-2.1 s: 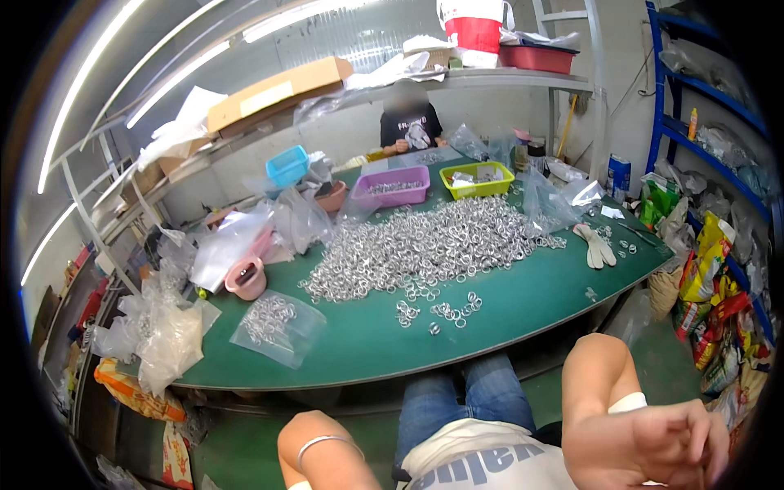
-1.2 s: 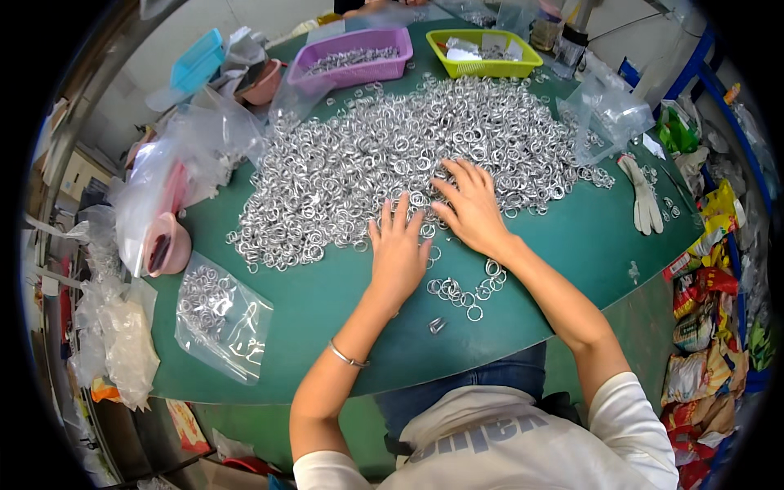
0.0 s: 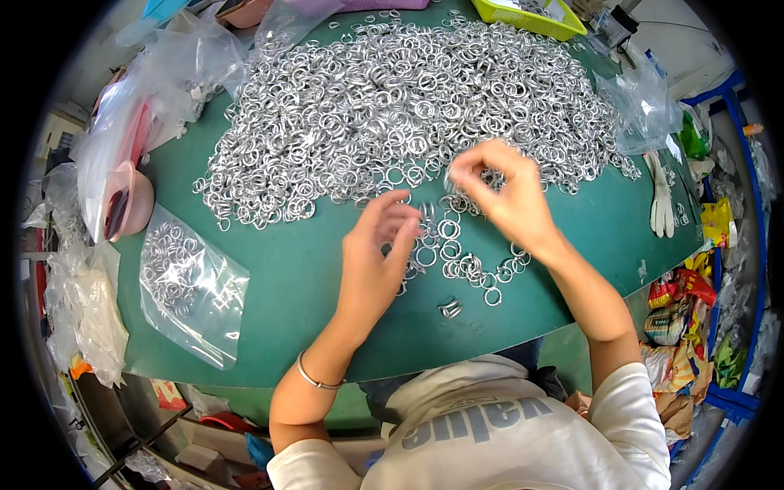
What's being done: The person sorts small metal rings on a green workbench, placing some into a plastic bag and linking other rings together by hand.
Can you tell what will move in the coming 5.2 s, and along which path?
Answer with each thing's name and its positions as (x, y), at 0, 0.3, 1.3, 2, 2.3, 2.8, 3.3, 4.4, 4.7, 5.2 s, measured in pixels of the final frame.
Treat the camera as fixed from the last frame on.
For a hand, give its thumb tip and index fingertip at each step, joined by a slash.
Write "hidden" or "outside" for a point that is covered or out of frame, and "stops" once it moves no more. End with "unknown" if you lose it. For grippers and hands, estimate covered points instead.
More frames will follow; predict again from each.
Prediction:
left hand: (414, 221)/(405, 193) (412, 226)/(412, 202) (424, 211)/(431, 197) (440, 213)/(433, 212) (431, 215)/(426, 216) (407, 210)/(406, 197) (378, 202)/(389, 187) (399, 208)/(408, 194) (406, 205)/(410, 183) (424, 209)/(420, 182)
right hand: (456, 178)/(456, 172) (430, 174)/(429, 165) (481, 148)/(472, 152) (461, 188)/(453, 188) (455, 202)/(435, 192) (481, 169)/(476, 164) (436, 130)/(446, 115) (398, 88)/(407, 76) (418, 90)/(431, 89) (448, 168)/(452, 156)

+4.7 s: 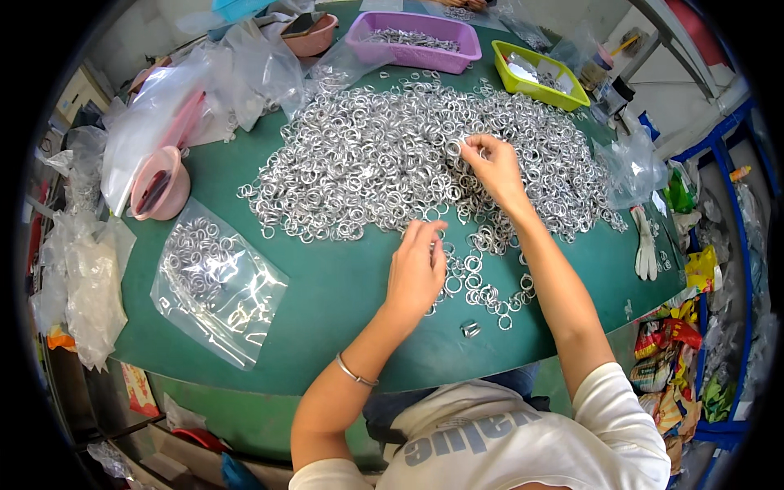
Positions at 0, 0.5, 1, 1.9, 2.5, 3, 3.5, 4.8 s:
handful of silver rings: hidden (435, 250) (429, 269) (417, 255) (419, 258) (417, 254) (444, 281) (470, 316)
left hand: (440, 241)/(446, 223) (455, 246)/(451, 224) (439, 239)/(449, 232) (418, 232)/(424, 217) (422, 235)/(428, 220) (416, 228)/(426, 217) (437, 234)/(465, 246) (496, 298)/(507, 288)
right hand: (458, 148)/(467, 149) (478, 214)/(481, 205) (441, 189)/(443, 175) (429, 162)/(428, 148) (431, 163)/(428, 152) (450, 165)/(441, 153) (457, 263)/(449, 252) (521, 226)/(524, 217)

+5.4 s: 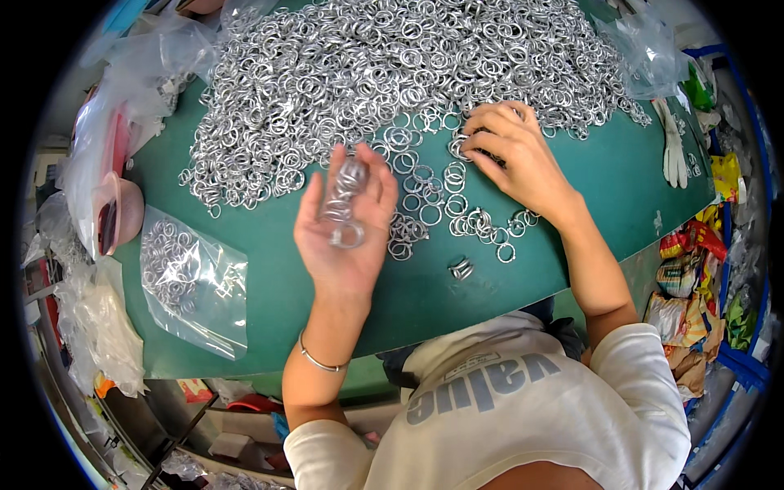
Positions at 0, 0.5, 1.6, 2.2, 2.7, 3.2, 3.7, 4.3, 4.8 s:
handful of silver rings: (347, 202) (348, 214) (405, 210) (419, 241) (413, 231) (410, 235) (420, 235) (435, 246) (433, 228)
left hand: (326, 171)/(343, 149) (378, 210)/(363, 200) (381, 168)/(424, 168) (408, 194)/(444, 205) (389, 186)/(426, 193) (393, 190)/(420, 205) (407, 192)/(438, 188) (427, 218)/(453, 196) (424, 199)/(446, 175)
right hand: (471, 155)/(472, 150) (465, 257)/(449, 238) (477, 159)/(456, 142) (478, 182)/(462, 152) (467, 125)/(487, 84) (506, 101)/(521, 72) (510, 107)/(522, 85) (510, 70)/(513, 60) (507, 82)/(511, 77)

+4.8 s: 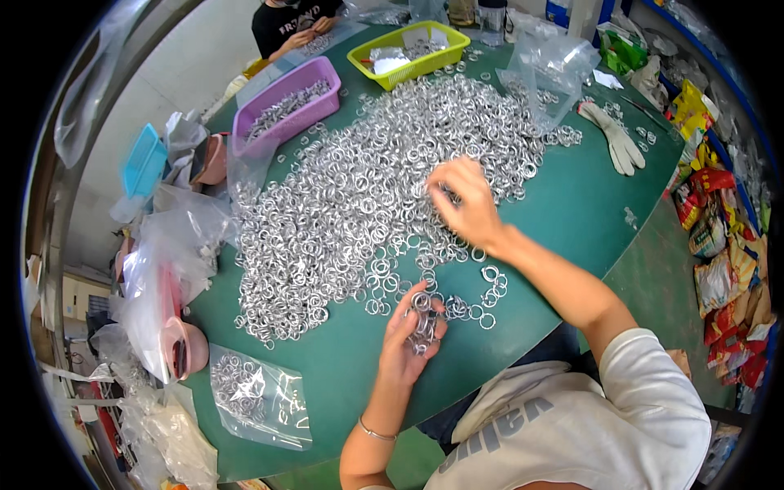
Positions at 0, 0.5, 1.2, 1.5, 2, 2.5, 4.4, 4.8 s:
clear plastic bag of metal rings: (256, 397) (256, 397) (256, 397) (251, 394) (240, 387) (242, 392) (237, 398) (231, 403)
handful of silver rings: (423, 323) (419, 348) (314, 407) (311, 410) hidden hidden hidden hidden
left hand: (406, 306)/(423, 281) (391, 329)/(411, 315) (285, 398)/(288, 396) (280, 406)/(277, 405) (247, 390)/(230, 374) (271, 417)/(240, 406) (255, 399)/(252, 404) (228, 394)/(205, 421)
right hand: (434, 196)/(434, 192) (417, 279)/(406, 284) (410, 259)/(400, 267) (406, 255)/(395, 262) (413, 246)/(403, 254) (400, 273)/(391, 281) (281, 388)/(292, 389) (254, 379)/(268, 379)

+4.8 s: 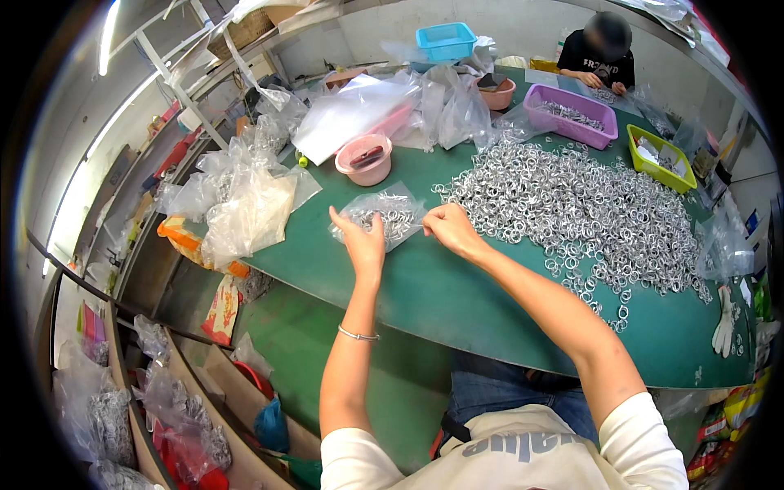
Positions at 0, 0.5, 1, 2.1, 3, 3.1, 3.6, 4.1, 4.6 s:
clear plastic bag of metal rings: (380, 218) (403, 228) (398, 230) (406, 230) (416, 237) stops
thick silver ring: hidden hidden hidden hidden hidden hidden (593, 292) (636, 305) (630, 326)
left hand: (375, 215)/(324, 210) (363, 229)/(360, 224) (429, 274)/(428, 263) (425, 280)/(406, 239) (569, 281)/(569, 275) (566, 277)/(565, 273) (555, 283)/(557, 274) (561, 289)/(569, 275) (557, 272)/(563, 268)
right hand: (424, 223)/(429, 235) (462, 249)/(468, 255) (440, 268)/(428, 246) (429, 280)/(424, 251) (595, 290)/(595, 286) (605, 296)/(607, 293) (599, 302)/(599, 297) (645, 304)/(637, 299) (620, 318)/(625, 315)

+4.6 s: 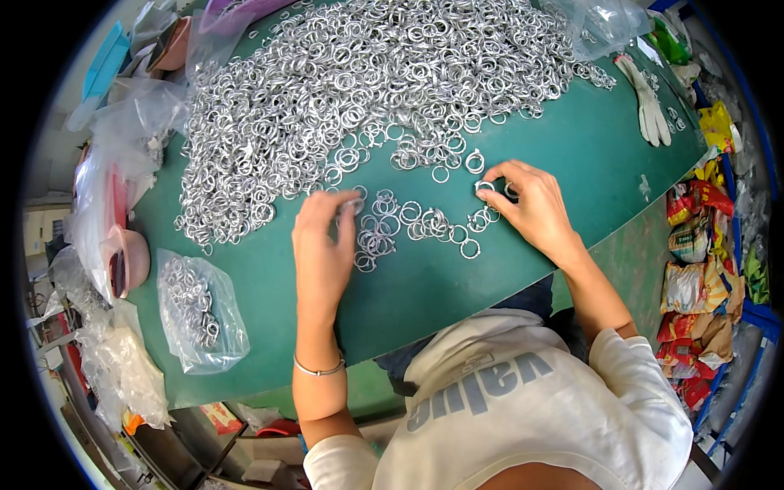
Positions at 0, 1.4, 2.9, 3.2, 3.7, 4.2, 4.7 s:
thick silver ring: (512, 189) (478, 163) stops
small bunch of silver rings: hidden (344, 294) (338, 317) (383, 302) (388, 326) (383, 314) (378, 286)
linked silver rings: hidden hidden hidden hidden (398, 218) (396, 231) (400, 245)
left hand: (348, 208)/(352, 196) (362, 269)/(349, 257) (323, 288)/(341, 299) (359, 275)/(379, 266) (384, 291)/(402, 282) (386, 284)/(394, 267) (386, 263)/(395, 255)
right hand: (489, 189)/(495, 179) (414, 233)/(411, 225) (359, 219)/(372, 205) (386, 308)/(380, 297) (408, 231)/(386, 209) (408, 234)/(383, 213) (412, 258)/(384, 232)

